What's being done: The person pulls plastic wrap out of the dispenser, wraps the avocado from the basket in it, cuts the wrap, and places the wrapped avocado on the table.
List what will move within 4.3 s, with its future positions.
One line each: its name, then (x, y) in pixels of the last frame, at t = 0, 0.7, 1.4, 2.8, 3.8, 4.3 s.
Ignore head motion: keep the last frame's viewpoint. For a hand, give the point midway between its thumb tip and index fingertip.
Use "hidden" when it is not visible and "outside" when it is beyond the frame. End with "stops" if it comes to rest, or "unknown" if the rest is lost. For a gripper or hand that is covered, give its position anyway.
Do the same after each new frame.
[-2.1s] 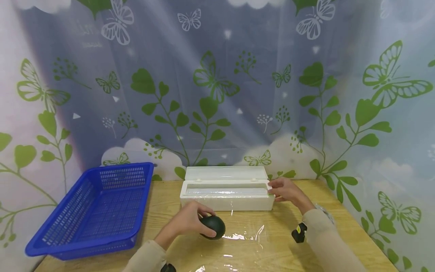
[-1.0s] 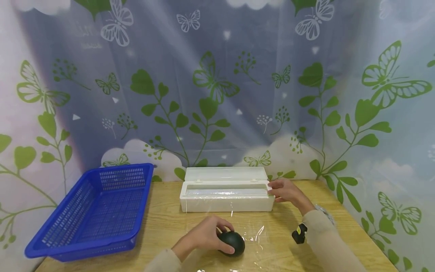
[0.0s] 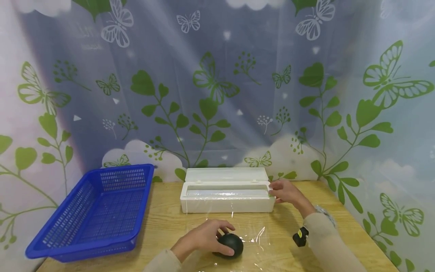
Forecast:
clear plastic wrap sheet: (241, 240) (241, 240) (241, 240) (230, 240) stops
left hand: (233, 236) (235, 238) (233, 240) outside (216, 251) (214, 254)
right hand: (267, 186) (268, 177) (261, 182) (252, 235) (243, 254) (243, 263)

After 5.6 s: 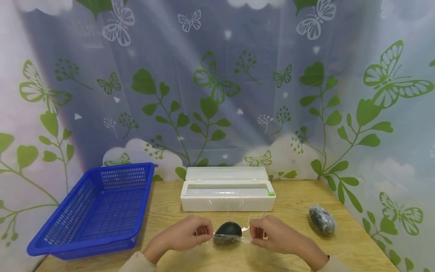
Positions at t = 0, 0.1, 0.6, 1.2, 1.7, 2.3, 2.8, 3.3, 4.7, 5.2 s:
left hand: (212, 233) (212, 229) (211, 215) (219, 210) (230, 221) stops
right hand: (251, 236) (248, 230) (239, 210) (242, 213) (246, 215) (249, 211) (251, 217) (266, 226) (263, 219) (239, 224)

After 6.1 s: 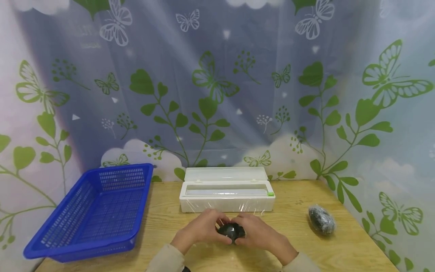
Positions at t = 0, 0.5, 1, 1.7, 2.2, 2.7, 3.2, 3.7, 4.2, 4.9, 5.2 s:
dark green avocado: (231, 232) (230, 231) (229, 228) (228, 225) (227, 221) stops
clear plastic wrap sheet: (230, 227) (230, 226) (229, 224) (228, 222) (227, 219) (227, 218) (227, 219) stops
left hand: (231, 228) (229, 226) (227, 222) (226, 221) (225, 215) (226, 214) (223, 213) (223, 212) (224, 211) stops
right hand: (233, 228) (232, 229) (233, 224) (232, 217) (229, 215) stops

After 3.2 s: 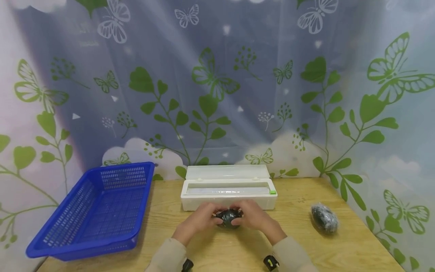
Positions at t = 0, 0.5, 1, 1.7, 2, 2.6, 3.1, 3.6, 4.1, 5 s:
right hand: (231, 213) (232, 211) (230, 212) (232, 212) (232, 213) (231, 214) (237, 205) (267, 187) stops

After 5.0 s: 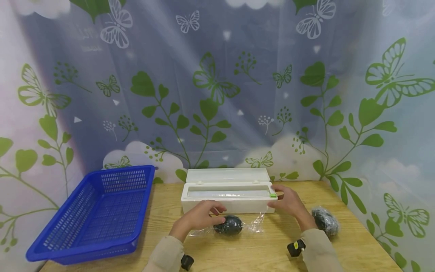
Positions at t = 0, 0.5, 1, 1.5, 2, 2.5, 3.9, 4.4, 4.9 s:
clear plastic wrap sheet: (231, 224) (233, 224) (233, 224) (245, 225) stops
left hand: (226, 211) (225, 211) (227, 210) (243, 200) (259, 198) (267, 198) stops

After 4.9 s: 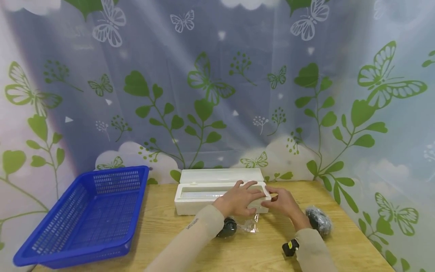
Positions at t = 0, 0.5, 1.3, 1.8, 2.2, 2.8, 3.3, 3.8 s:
green slide cutter: hidden hidden hidden hidden (232, 196) (221, 197) (206, 198) (201, 197)
left hand: (259, 199) (253, 198) (247, 198) (243, 197) (232, 199) (221, 199) (209, 199) (205, 198)

